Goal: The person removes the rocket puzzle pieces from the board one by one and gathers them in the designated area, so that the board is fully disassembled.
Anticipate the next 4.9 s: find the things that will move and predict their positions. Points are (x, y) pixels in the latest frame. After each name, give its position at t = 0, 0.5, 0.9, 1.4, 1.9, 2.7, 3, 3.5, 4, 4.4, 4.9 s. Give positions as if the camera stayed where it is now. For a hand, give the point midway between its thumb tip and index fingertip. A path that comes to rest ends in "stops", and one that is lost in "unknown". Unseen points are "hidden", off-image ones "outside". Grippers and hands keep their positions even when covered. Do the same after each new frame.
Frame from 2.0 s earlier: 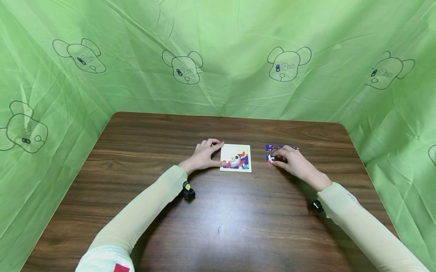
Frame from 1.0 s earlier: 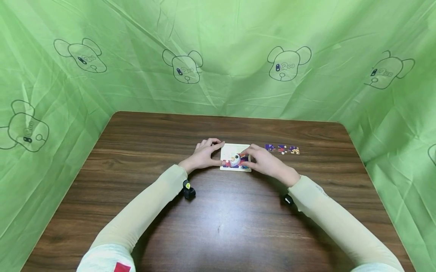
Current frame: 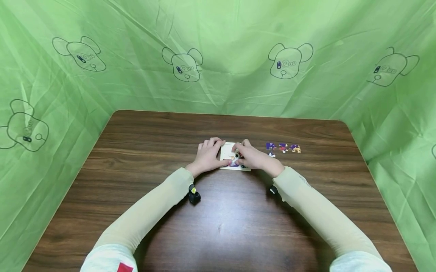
white puzzle piece with rocket window: (235, 156) (234, 154) (235, 154) (235, 154) (238, 155) (265, 153) (274, 154) (283, 159) stops
right hand: (234, 157) (234, 157) (235, 155) (235, 155) (239, 155) (268, 154) (277, 155) (288, 161) stops

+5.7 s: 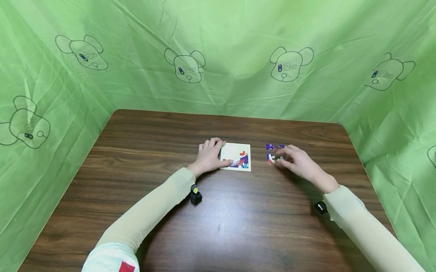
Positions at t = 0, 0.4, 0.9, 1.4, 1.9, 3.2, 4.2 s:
red-orange and purple puzzle piece: (244, 156) (244, 156) (244, 156) (244, 156) (244, 155) (243, 157) (260, 157)
right hand: (277, 159) (255, 157) (243, 158) (243, 159) (243, 158) (245, 159) (264, 160)

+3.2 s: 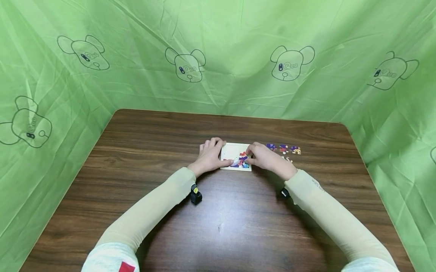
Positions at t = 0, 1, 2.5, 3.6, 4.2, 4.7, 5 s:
red-orange and purple puzzle piece: (244, 156) (261, 157) (298, 161) hidden hidden (298, 161) (298, 161)
right hand: (245, 159) (264, 160) (303, 163) (288, 157) (269, 158) (252, 160) (243, 161)

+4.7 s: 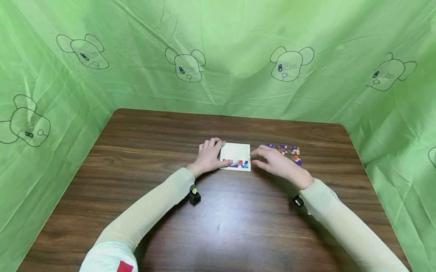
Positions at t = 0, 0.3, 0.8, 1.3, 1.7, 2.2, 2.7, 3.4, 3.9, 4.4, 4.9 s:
right hand: (251, 160) (242, 161) (239, 166) (233, 166) stops

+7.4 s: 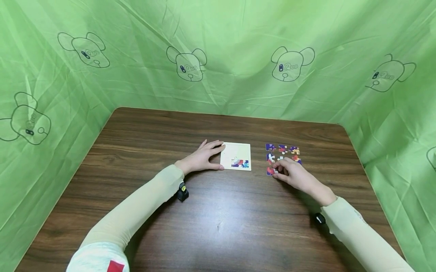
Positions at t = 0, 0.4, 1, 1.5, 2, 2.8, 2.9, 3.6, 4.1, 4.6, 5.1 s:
white and blue-purple edge puzzle piece: (235, 163) (235, 163) (235, 163) (235, 163) (233, 163) (234, 162) (234, 162) (234, 161) (237, 162) (253, 164) (272, 167)
right hand: (274, 172) (270, 170) (243, 165) (235, 164) (234, 165) (234, 164) (234, 164) (234, 164) (237, 162) (253, 164) (275, 168)

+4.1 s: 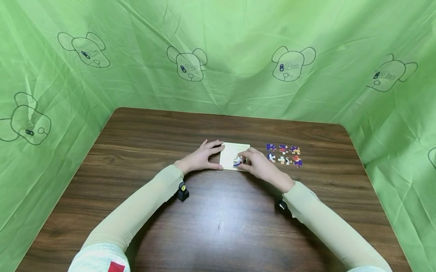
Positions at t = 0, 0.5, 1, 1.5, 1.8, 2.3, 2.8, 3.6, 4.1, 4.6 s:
white and blue-purple edge puzzle piece: (237, 162) (253, 164) (273, 167) (285, 172) (286, 173) (285, 174) (285, 173) (285, 172) (284, 171) hidden
right hand: (237, 162) (254, 164) (275, 168) (287, 173) (289, 175) (288, 176) (290, 176) (289, 174) (284, 170) (266, 166)

